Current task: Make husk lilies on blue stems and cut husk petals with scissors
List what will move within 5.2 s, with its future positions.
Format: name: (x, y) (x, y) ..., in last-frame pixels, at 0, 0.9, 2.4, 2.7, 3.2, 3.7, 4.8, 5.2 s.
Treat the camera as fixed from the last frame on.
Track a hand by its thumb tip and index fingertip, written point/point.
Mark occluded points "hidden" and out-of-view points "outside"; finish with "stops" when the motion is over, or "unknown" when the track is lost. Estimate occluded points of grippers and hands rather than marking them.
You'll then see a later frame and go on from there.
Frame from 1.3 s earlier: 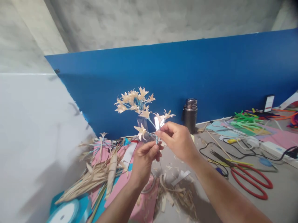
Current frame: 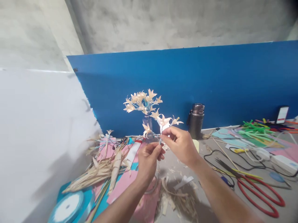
left hand: (162, 145)/(163, 148) (160, 143)/(162, 145) (164, 145)/(164, 144) (164, 145)/(165, 143) (164, 145)/(163, 145) (165, 147)/(164, 150) (162, 149)/(164, 154) (163, 151)/(162, 157)
right hand: (163, 137)/(163, 139) (167, 134)/(164, 136) (166, 135)/(165, 138) (165, 136)/(164, 140) (162, 140)/(161, 143) (161, 143)/(158, 148) (163, 140)/(161, 144) (160, 148)/(161, 149)

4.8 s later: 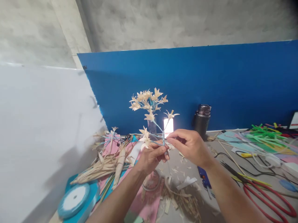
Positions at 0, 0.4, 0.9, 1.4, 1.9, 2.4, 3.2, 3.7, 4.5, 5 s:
husk lily sprig with blue stems: (162, 134) (165, 136) (168, 139) (168, 139) (168, 140) (167, 139) (176, 149) (167, 132) (164, 132) (173, 138)
left hand: (168, 148)/(169, 153) (169, 150)/(167, 156) (169, 155)/(168, 154) (169, 157)/(169, 157) (171, 155)/(168, 160) (169, 151)/(168, 153) (177, 163)/(176, 167) (171, 149)/(170, 152) (170, 150)/(166, 156) (174, 152)/(172, 162)
right hand: (170, 139)/(167, 142) (166, 147)/(167, 148) (167, 151)/(168, 152) (167, 152)/(169, 155) (166, 150)/(168, 153) (164, 147)/(168, 148) (165, 145)/(162, 149) (167, 138)/(165, 140) (168, 144)/(164, 148) (170, 147)/(174, 150)

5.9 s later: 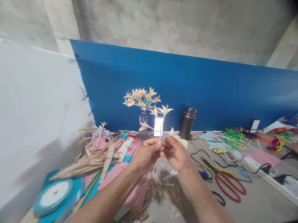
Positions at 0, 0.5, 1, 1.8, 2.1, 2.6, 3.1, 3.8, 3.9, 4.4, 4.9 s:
husk lily sprig with blue stems: (161, 132) (159, 130) (168, 140) (166, 135) (165, 140) (164, 144) (164, 140) (163, 137) (163, 137) (169, 144) (168, 141)
left hand: (165, 143)/(165, 147) (161, 143)/(158, 149) (168, 149)/(164, 151) (164, 141)/(162, 142) (163, 142)/(163, 141) (165, 144)/(162, 145) (166, 148)/(162, 142) (166, 147)/(162, 141) (165, 146)/(162, 142) (166, 150)/(165, 152) (166, 149)/(165, 152)
right hand: (166, 138)/(164, 142) (158, 141)/(157, 147) (164, 146)/(165, 147) (164, 140)/(166, 144) (166, 145)/(166, 148) (164, 151)/(164, 154) (166, 145)/(165, 147) (165, 144)/(166, 148) (164, 143)/(165, 148) (173, 139)/(172, 140) (172, 140)/(172, 141)

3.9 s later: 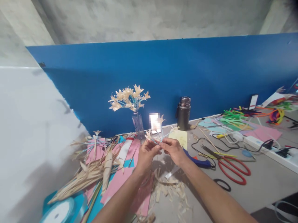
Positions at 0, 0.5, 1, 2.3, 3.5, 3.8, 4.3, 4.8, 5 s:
husk lily sprig with blue stems: (158, 136) (165, 142) (163, 140) (157, 140) (160, 142) stops
left hand: (160, 146)/(157, 142) (163, 149)/(163, 152) (162, 149)/(162, 152) (160, 148)/(158, 145) (164, 152)/(162, 151) (166, 154)/(162, 154) (164, 152)/(165, 155) (161, 147)/(160, 147) (161, 146)/(161, 149)
right hand: (159, 143)/(161, 148) (168, 137)/(168, 137) (167, 139)/(168, 138) (160, 142)/(162, 145) stops

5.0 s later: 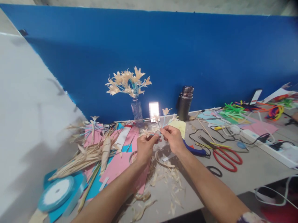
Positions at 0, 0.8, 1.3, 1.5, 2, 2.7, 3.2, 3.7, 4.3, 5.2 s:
husk lily sprig with blue stems: (158, 129) (138, 118) (163, 113) (163, 112) (155, 117) (148, 119) (142, 120) (133, 124) (151, 135) (143, 132)
left hand: (160, 134)/(159, 136) (145, 131)/(145, 131) (153, 142)/(154, 141) (157, 146)/(158, 146) (152, 141)/(151, 136) (153, 143)/(151, 136) (147, 138)/(146, 133) (137, 133)/(141, 138) (153, 141)/(156, 146) (149, 138)/(149, 137)
right hand: (160, 128)/(163, 132) (147, 144)/(146, 146) (155, 133)/(153, 133) (157, 130)/(155, 130) (152, 137)/(149, 138) (150, 138)/(148, 140) (148, 141)/(146, 143) (144, 149)/(143, 153) (153, 138)/(154, 136) (145, 144)/(145, 145)

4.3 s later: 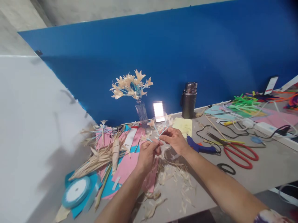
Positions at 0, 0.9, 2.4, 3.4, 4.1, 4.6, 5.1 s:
husk lily sprig with blue stems: (157, 135) (149, 133) (164, 128) (173, 112) (163, 117) (168, 120) (162, 113)
left hand: (159, 140)/(162, 145) (154, 138)/(154, 137) (166, 145)/(168, 146) (164, 145)/(162, 144) (167, 150)/(169, 149) (166, 147)/(167, 148) unknown
right hand: (158, 137)/(160, 136) (151, 144)/(151, 145) (166, 126)/(165, 129) (170, 121)/(170, 125) (165, 129)/(164, 131) (166, 127)/(167, 131) (161, 125)/(161, 127)

